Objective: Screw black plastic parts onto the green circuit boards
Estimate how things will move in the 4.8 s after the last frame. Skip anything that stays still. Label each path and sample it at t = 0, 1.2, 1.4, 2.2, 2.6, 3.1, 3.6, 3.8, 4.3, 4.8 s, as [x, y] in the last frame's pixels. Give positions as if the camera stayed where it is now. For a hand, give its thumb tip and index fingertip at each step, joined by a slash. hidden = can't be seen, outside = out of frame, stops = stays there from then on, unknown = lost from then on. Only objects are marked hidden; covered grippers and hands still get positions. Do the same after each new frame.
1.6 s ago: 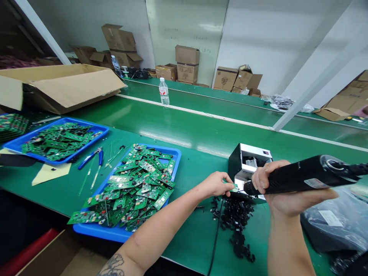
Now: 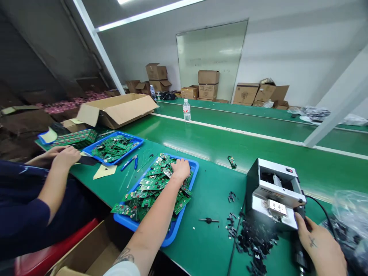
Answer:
black electric screwdriver: [300, 242] [307, 231] [307, 231] [307, 231] [307, 231] [307, 231] [307, 231] [307, 231] [350, 243] outside
green circuit board: hidden hidden hidden [230, 200] [236, 204] [241, 209] [238, 205] [246, 204] [250, 202] [250, 202]
small black plastic part: hidden hidden [236, 195] [241, 200] [245, 209] [250, 219] [245, 209] [254, 207] [256, 204] [256, 204]
right hand: [295, 214]/[299, 219] [224, 206]/[224, 202] [234, 199]/[234, 192] [249, 203]/[239, 198] [250, 209]/[245, 210] [253, 211]/[249, 218] [290, 211]/[280, 206] [313, 219]/[321, 226] [341, 231]/[333, 225] outside/[346, 188]

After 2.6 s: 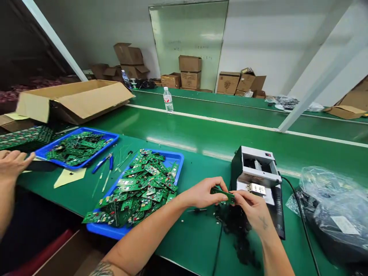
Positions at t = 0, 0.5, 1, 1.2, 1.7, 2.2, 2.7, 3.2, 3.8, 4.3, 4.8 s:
black electric screwdriver: [279, 210] [279, 210] [279, 210] [279, 210] [315, 212] [341, 190] [313, 180] [295, 171] [297, 176] [281, 164] [276, 164]
green circuit board: [223, 193] [227, 197] [225, 193] [232, 191] [235, 189] stops
small black plastic part: [231, 196] [236, 204] [231, 196] [239, 193] [241, 189] stops
left hand: [230, 199]/[227, 194] [230, 203]/[232, 197] [230, 197]/[229, 194] [237, 193]/[234, 191] [240, 192]/[236, 189] stops
right hand: [236, 196]/[231, 197] [239, 197]/[235, 204] [270, 192]/[261, 188] [286, 195]/[292, 199] [307, 202]/[301, 197] outside/[316, 168] outside/[289, 172] [352, 176]/[280, 165] outside/[288, 167] [335, 171]/[267, 156] [321, 172]/[260, 160]

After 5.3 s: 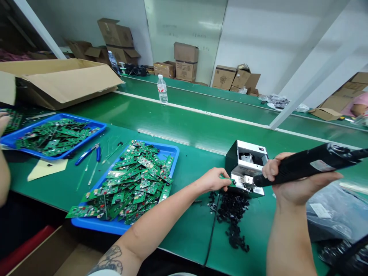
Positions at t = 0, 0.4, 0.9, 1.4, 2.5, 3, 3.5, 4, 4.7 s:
black electric screwdriver: [305, 165] [300, 170] [299, 163] [288, 161] [292, 166] [276, 203] [266, 204] [271, 198] [271, 198]
green circuit board: [229, 181] [229, 182] [229, 182] [229, 182] [229, 183] [225, 181] [219, 177] [216, 183] [223, 198]
left hand: [232, 184]/[229, 183] [233, 184]/[229, 183] [232, 184]/[229, 182] [232, 183]/[229, 182] [231, 184]/[228, 183] [226, 178]/[222, 175] [226, 173]/[222, 175] [226, 176]/[223, 177] [227, 204]/[228, 198]
right hand: [349, 179]/[278, 161] [335, 182]/[274, 164] [352, 177]/[275, 158] [329, 173]/[262, 159] [332, 176]/[268, 154] [281, 187]/[271, 189] [266, 189]/[266, 193] [254, 235]/[253, 232] [251, 253]/[250, 252]

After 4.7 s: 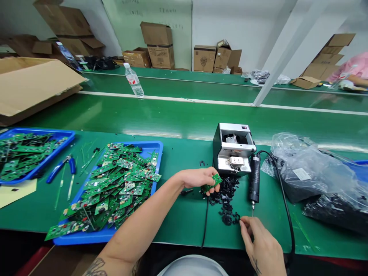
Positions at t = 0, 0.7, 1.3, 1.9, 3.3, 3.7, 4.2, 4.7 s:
black electric screwdriver: [255, 179] [255, 179] [255, 179] [255, 179] [303, 165] [279, 141] [273, 145] [254, 129]
green circuit board: [212, 182] [216, 182] [217, 183] [219, 181] [216, 165] stops
left hand: [216, 187]/[218, 182] [221, 188]/[220, 181] [222, 189]/[221, 186] [224, 186]/[225, 184] [222, 168]/[217, 165] stops
right hand: [244, 225]/[244, 224] [227, 189]/[223, 187] [229, 189]/[226, 189] [230, 186]/[229, 188] [317, 157]/[294, 156] [326, 145]/[261, 138] [328, 148]/[257, 139] [301, 130]/[240, 130]

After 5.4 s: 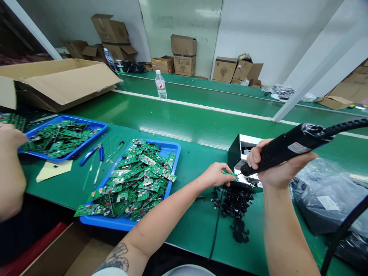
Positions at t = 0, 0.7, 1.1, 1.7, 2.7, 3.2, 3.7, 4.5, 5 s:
black electric screwdriver: [283, 150] [310, 163] [312, 167] [301, 158] [298, 159] [278, 185] [262, 189] [269, 195] [269, 195]
green circuit board: [231, 176] [232, 177] [232, 176] [231, 176] [230, 176] [216, 157] [212, 146] [227, 145] [227, 145]
green circuit board: hidden hidden hidden hidden hidden hidden hidden [171, 163] [199, 164]
left hand: [238, 179]/[232, 177] [236, 180]/[231, 178] [236, 179]/[231, 177] [236, 178]/[231, 176] [237, 178]/[231, 176] [218, 160]/[219, 160] [209, 155]/[211, 144] [172, 181]/[176, 176] [204, 163]/[206, 165]
right hand: [323, 157]/[259, 148] [365, 178]/[284, 160] outside/[285, 160] [359, 173]/[272, 152] [348, 175]/[273, 151] [280, 169]/[274, 174] [259, 174]/[263, 180] [215, 178]/[211, 171] [215, 176]/[213, 176]

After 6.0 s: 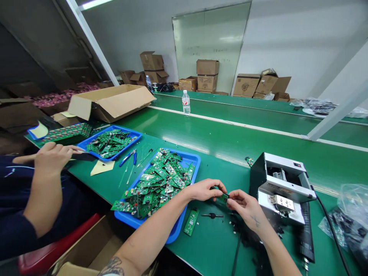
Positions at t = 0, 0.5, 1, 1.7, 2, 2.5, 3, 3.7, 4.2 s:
black electric screwdriver: [306, 232] [306, 232] [306, 232] [360, 227] outside outside outside [325, 176] [320, 178]
green circuit board: [222, 196] [222, 196] [237, 194] [253, 198] [254, 198] [255, 198] [257, 200] stops
small black plastic part: [227, 197] [227, 198] [242, 195] [259, 198] [259, 198] [260, 198] [262, 200] stops
left hand: [223, 194]/[225, 193] [222, 194]/[225, 196] [240, 192]/[238, 194] [256, 195]/[251, 196] [257, 197]/[252, 197] [253, 197]/[253, 198] stops
right hand: [228, 198]/[228, 198] [229, 199]/[228, 199] [316, 207]/[318, 211] [344, 215]/[338, 208] outside outside/[325, 193] outside/[330, 185] outside/[291, 172] outside/[290, 174]

